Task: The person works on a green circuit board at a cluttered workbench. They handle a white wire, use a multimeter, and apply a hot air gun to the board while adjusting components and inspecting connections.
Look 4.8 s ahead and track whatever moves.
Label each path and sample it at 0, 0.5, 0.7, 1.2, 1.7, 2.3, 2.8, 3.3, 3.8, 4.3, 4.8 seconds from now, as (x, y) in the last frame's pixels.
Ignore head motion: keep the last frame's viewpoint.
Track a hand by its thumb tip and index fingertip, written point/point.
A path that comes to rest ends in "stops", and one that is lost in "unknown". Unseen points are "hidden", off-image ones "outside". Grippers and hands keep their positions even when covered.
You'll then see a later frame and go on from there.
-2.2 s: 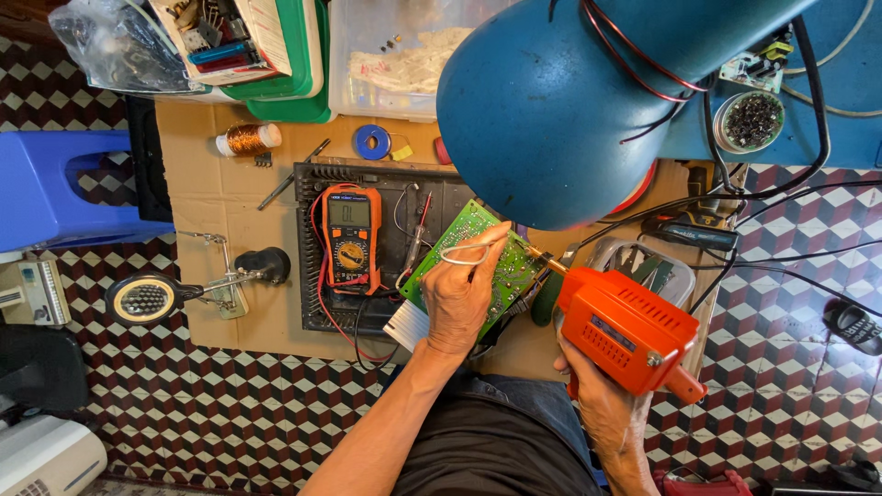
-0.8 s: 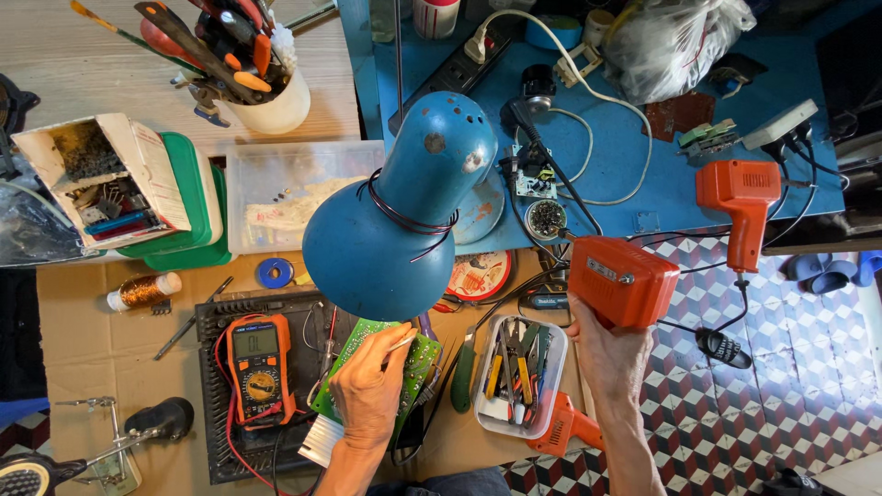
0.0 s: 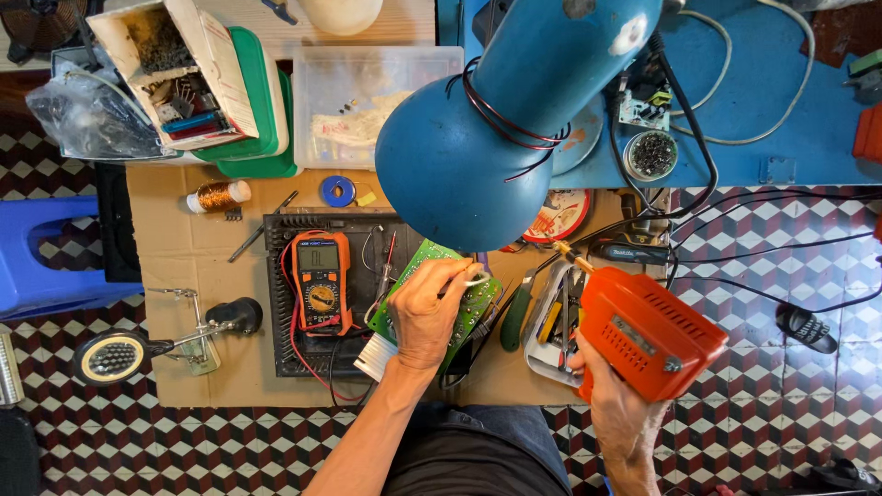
red soldering gun with brass tip: (648, 332) (592, 337) (575, 336) (563, 332) stops
looped white solder wire: (473, 280) (396, 254) (379, 252) (392, 265) (395, 265) (400, 265) stops
left hand: (471, 270)/(470, 261) (440, 261)/(440, 247) (435, 265)/(432, 249) (434, 265)/(435, 248) (437, 265)/(435, 248) stops
right hand: (589, 343)/(588, 340) (543, 359)/(533, 351) (524, 354)/(525, 350) (514, 354)/(518, 352) (510, 348)/(522, 331) (512, 352)/(518, 338) stops

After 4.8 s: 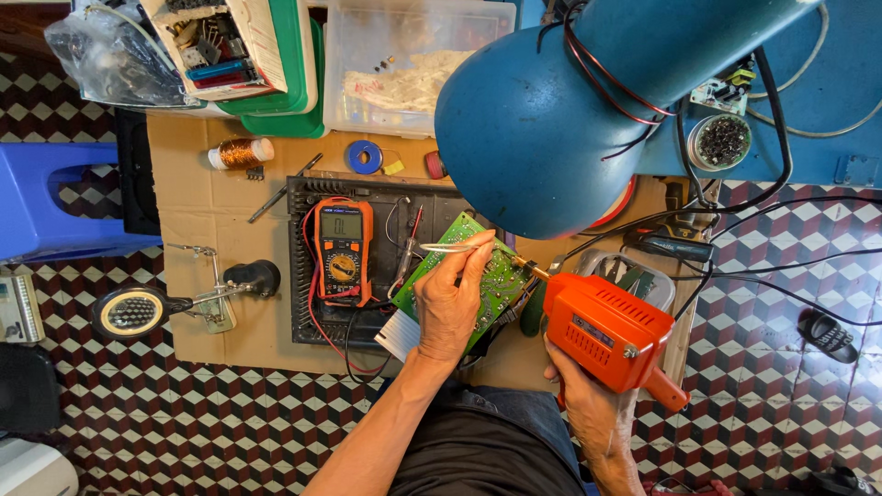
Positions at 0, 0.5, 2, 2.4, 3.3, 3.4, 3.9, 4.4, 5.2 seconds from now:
red soldering gun with brass tip: (606, 329) (606, 330) (626, 345) (610, 332) stops
looped white solder wire: (446, 247) (463, 256) (422, 228) (412, 250) (425, 252) (426, 252) (434, 253) (439, 254) (500, 261)
left hand: (486, 251)/(487, 234) (491, 251)/(492, 237) (476, 242)/(473, 223) (479, 250)/(479, 237) (484, 253)/(485, 241) (485, 253)/(484, 241) (487, 252)/(486, 242) (488, 252)/(487, 241) (504, 253)/(507, 238)
right hand: (551, 343)/(558, 335) (549, 344)/(558, 330) (565, 354)/(563, 355) (553, 345)/(553, 345) (549, 348)/(552, 334) (550, 348)/(552, 334) (549, 343)/(558, 329) stops

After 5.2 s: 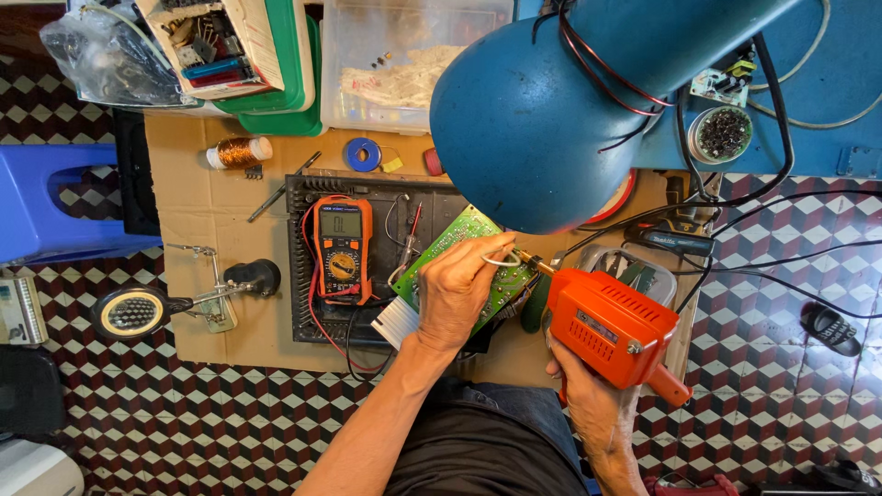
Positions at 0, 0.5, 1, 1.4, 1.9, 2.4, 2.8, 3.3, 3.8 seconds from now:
red soldering gun with brass tip: (612, 327) (614, 329) outside outside outside outside stops
green circuit board: (464, 271) (468, 273) (481, 284) (486, 273) (495, 273) (495, 270) (481, 288) (480, 288) (511, 327)
looped white solder wire: (502, 258) (518, 255) (530, 269) (521, 254) (545, 263) (569, 314) (660, 286) (630, 292) hidden
left hand: (505, 250)/(508, 235) (514, 248)/(502, 251) (527, 258)/(522, 245) (538, 250)/(524, 241) (549, 253)/(539, 245) (534, 306)/(536, 292) (524, 338)/(489, 260) (490, 348)/(474, 250) (533, 366)/(488, 315)
right hand: (553, 338)/(562, 325) (555, 342)/(566, 328) (833, 330)/(857, 325) outside outside/(868, 180) (580, 350)/(606, 307) (630, 316)/(624, 321) (547, 283)/(548, 271) (594, 319)/(588, 301)

